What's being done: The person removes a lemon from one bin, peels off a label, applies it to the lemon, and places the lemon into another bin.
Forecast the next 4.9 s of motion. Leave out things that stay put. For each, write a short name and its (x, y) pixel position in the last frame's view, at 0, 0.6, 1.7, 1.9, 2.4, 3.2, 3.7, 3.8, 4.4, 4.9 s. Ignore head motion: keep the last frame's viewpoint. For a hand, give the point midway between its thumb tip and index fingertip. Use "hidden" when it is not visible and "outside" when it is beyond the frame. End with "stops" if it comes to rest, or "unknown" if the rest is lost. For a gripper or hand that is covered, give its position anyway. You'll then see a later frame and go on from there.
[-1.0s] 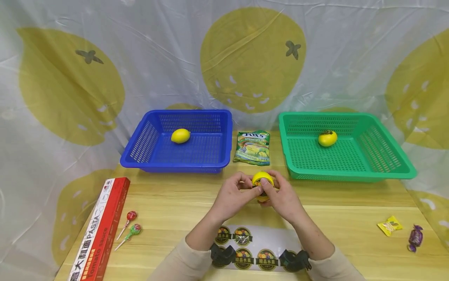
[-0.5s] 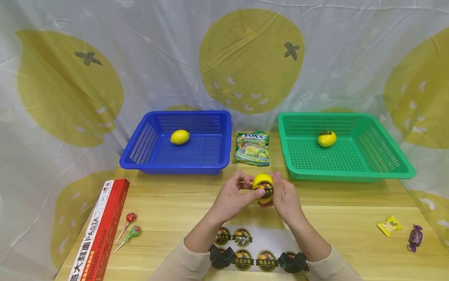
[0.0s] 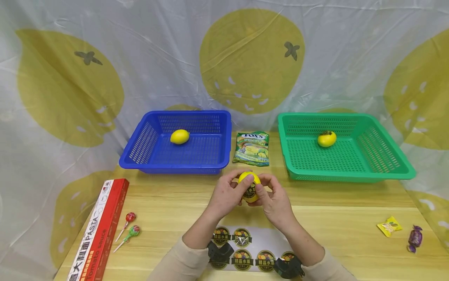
yellow lemon: (250, 187) (249, 188) (263, 185) (263, 185) (262, 186) (259, 189) (258, 188) (258, 188) (264, 181) (304, 154)
round black and gold sticker: (250, 190) (247, 190) (262, 184) (263, 185) (262, 187) (256, 189) (255, 188) (255, 188) (262, 181) (305, 153)
left hand: (248, 174) (243, 174) (255, 188) (256, 190) (255, 189) (256, 191) (254, 191) (254, 191) (261, 181) (299, 154)
right hand: (250, 181) (249, 182) (255, 179) (255, 181) (263, 179) (275, 179) (332, 176) (340, 173) (345, 169) (345, 170)

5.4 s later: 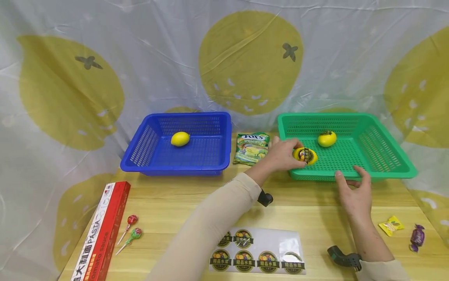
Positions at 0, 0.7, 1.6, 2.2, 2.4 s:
yellow lemon: (305, 156) (306, 166) stops
round black and gold sticker: (305, 155) (303, 165) stops
left hand: (300, 156) (283, 161) (201, 150) (178, 131) (176, 133)
right hand: (344, 170) (345, 170) (246, 170) (219, 155) (217, 157)

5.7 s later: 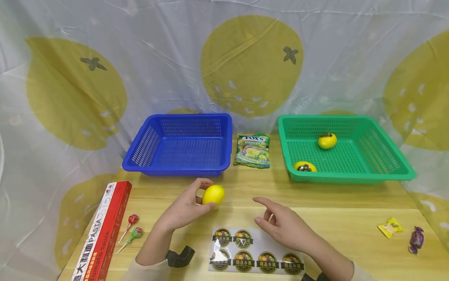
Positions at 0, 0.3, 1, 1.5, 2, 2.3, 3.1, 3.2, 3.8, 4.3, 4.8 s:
yellow lemon: (213, 197) (238, 198) (254, 201) stops
round black and gold sticker: (243, 239) (243, 239) (243, 239) (243, 239) (243, 239) (243, 239) (246, 239) (246, 240) (251, 225) (254, 204) (259, 193)
left hand: (211, 195) (236, 195) (252, 197) (251, 196) (232, 230) (230, 236) (230, 235) (230, 236) (241, 226) (243, 205) (247, 191)
right hand: (248, 210) (258, 221) (255, 237) (254, 236) (254, 235) (246, 238) (243, 239) (244, 238) (253, 224) (257, 210) (262, 200)

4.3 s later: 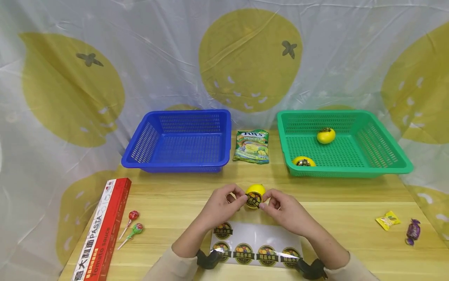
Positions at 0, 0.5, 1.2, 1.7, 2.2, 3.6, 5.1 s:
yellow lemon: (255, 195) (255, 195) (254, 196) (259, 176) (260, 175) (264, 180) (256, 178)
round black and gold sticker: (253, 200) (258, 189) (258, 191) (259, 175) (259, 174) (264, 180) (259, 178)
left hand: (243, 201) (247, 187) (246, 190) (246, 177) (247, 179) (252, 184) (251, 177)
right hand: (256, 206) (261, 195) (260, 196) (264, 178) (264, 175) (263, 166) (259, 168)

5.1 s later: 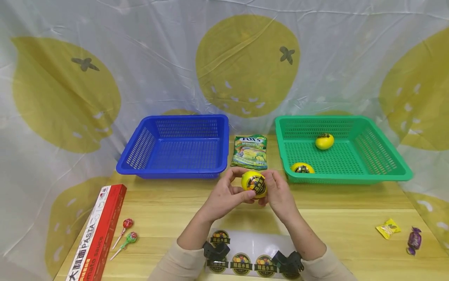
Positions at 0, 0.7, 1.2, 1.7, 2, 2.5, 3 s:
yellow lemon: (254, 184) (255, 188) (255, 189) (255, 191) (261, 189) (300, 151) (301, 150)
round black and gold sticker: (257, 185) (256, 188) (254, 189) (254, 190) (259, 188) (299, 150) (299, 149)
left hand: (249, 183) (253, 190) (250, 191) (250, 194) (257, 190) (294, 152) (296, 150)
right hand: (257, 175) (255, 181) (270, 184) (336, 171) stops

